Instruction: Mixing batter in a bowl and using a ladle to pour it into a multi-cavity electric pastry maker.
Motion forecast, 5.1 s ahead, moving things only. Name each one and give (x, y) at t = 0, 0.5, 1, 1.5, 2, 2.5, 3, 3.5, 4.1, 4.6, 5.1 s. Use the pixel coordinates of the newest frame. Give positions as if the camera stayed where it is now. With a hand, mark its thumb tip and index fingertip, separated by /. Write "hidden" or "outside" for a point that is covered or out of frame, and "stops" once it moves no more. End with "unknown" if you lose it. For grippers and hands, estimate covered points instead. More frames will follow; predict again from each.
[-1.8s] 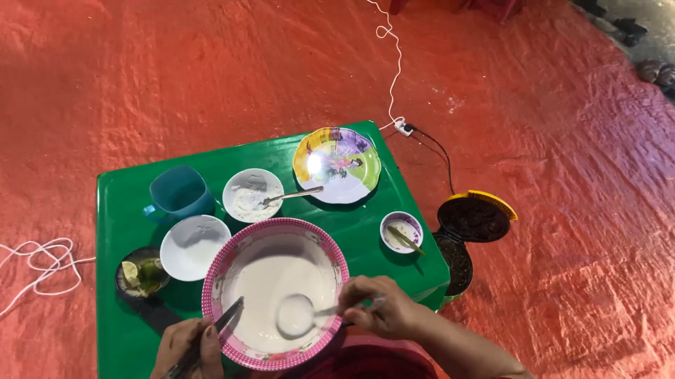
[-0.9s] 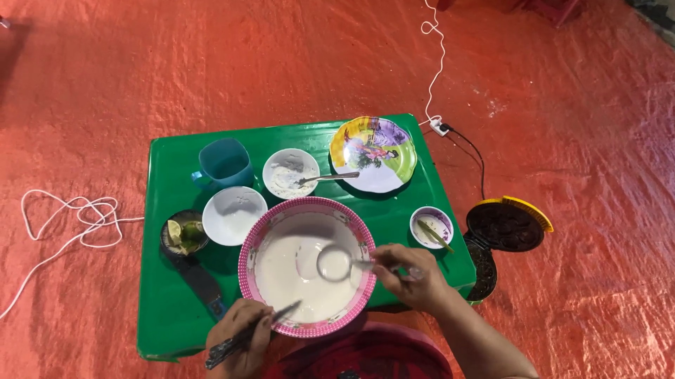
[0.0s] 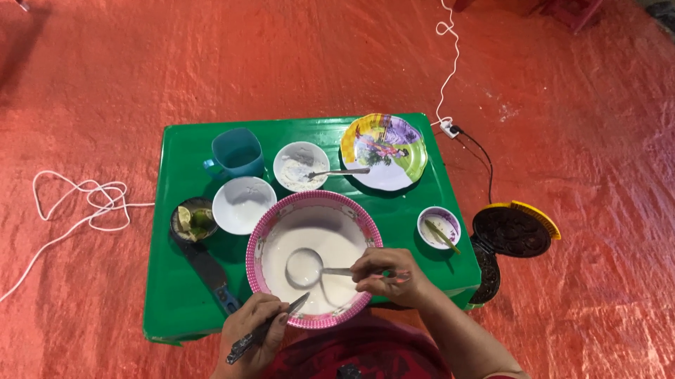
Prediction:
metal ladle: (346, 272) (343, 263) (347, 252) (367, 262) (364, 259) (333, 254) (362, 237) (412, 250) (351, 267) (367, 275) (346, 256)
black chopsticks: (269, 326) (276, 327) (272, 330) (256, 332) (255, 302) (240, 319) (248, 315) (258, 319) (259, 326) (253, 339) (256, 312)
left hand: (284, 314)/(287, 308) (293, 318)/(297, 307) (290, 321)/(295, 311) (277, 317)/(281, 308) (272, 289)/(276, 281) (255, 310)/(262, 295) (262, 305)/(269, 293) (273, 307)/(279, 297) (275, 314)/(279, 305) (270, 328)/(278, 319) (272, 298)/(276, 291)
right hand: (355, 287)/(353, 274) (354, 281)/(351, 273) (353, 277)/(353, 262) (375, 276)/(365, 262) (367, 295)/(358, 287) (343, 237)/(334, 230) (365, 259)/(361, 234) (454, 356)/(448, 328) (341, 307)/(338, 287) (378, 299)/(360, 277) (357, 290)/(347, 285)

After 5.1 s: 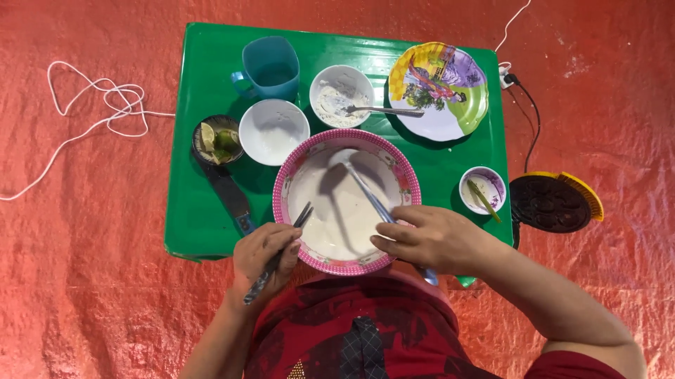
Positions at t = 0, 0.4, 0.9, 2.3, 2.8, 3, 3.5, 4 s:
metal ladle: (382, 211) (412, 253) (375, 217) (371, 220) (399, 231) (413, 226) (448, 201) (458, 181)
black chopsticks: (278, 253) (284, 260) (266, 282) (281, 273) (279, 292) (279, 292) (285, 264) (292, 230)
left hand: (296, 242)/(300, 234) (301, 251)/(303, 243) (277, 276)/(283, 263) (299, 263)/(305, 253) (292, 291)/(302, 280) (291, 291)/(303, 280) (301, 259)/(308, 253) (308, 223)/(309, 218)
right hand: (389, 248)/(378, 241) (413, 314)/(393, 260) (399, 219)/(383, 199) (352, 259)/(353, 241) (428, 224)/(405, 218) (439, 218)/(417, 206) (485, 219)/(456, 193) (495, 197)/(463, 173)

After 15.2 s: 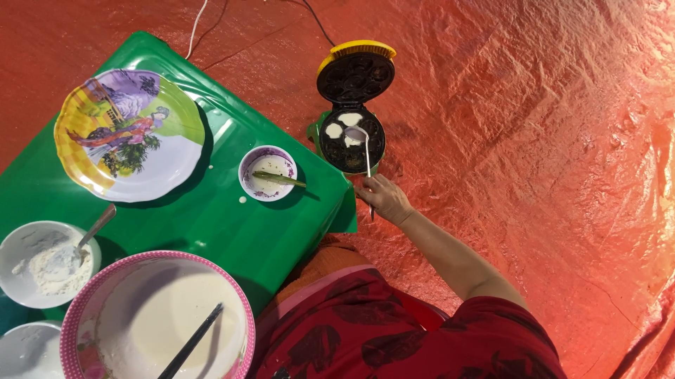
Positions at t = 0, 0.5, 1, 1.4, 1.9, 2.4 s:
metal ladle: (368, 168) (373, 166) (407, 145) (283, 251) (165, 349) (156, 336)
black chopsticks: hidden hidden (176, 368) outside outside outside
pink-rimmed mixing bowl: hidden hidden (169, 333) (164, 327) (145, 338) (149, 329)
right hand: (356, 193)/(355, 189) (364, 188)/(364, 183) (429, 131)/(422, 134) (345, 287)/(318, 261) outside (165, 346)/(162, 311)

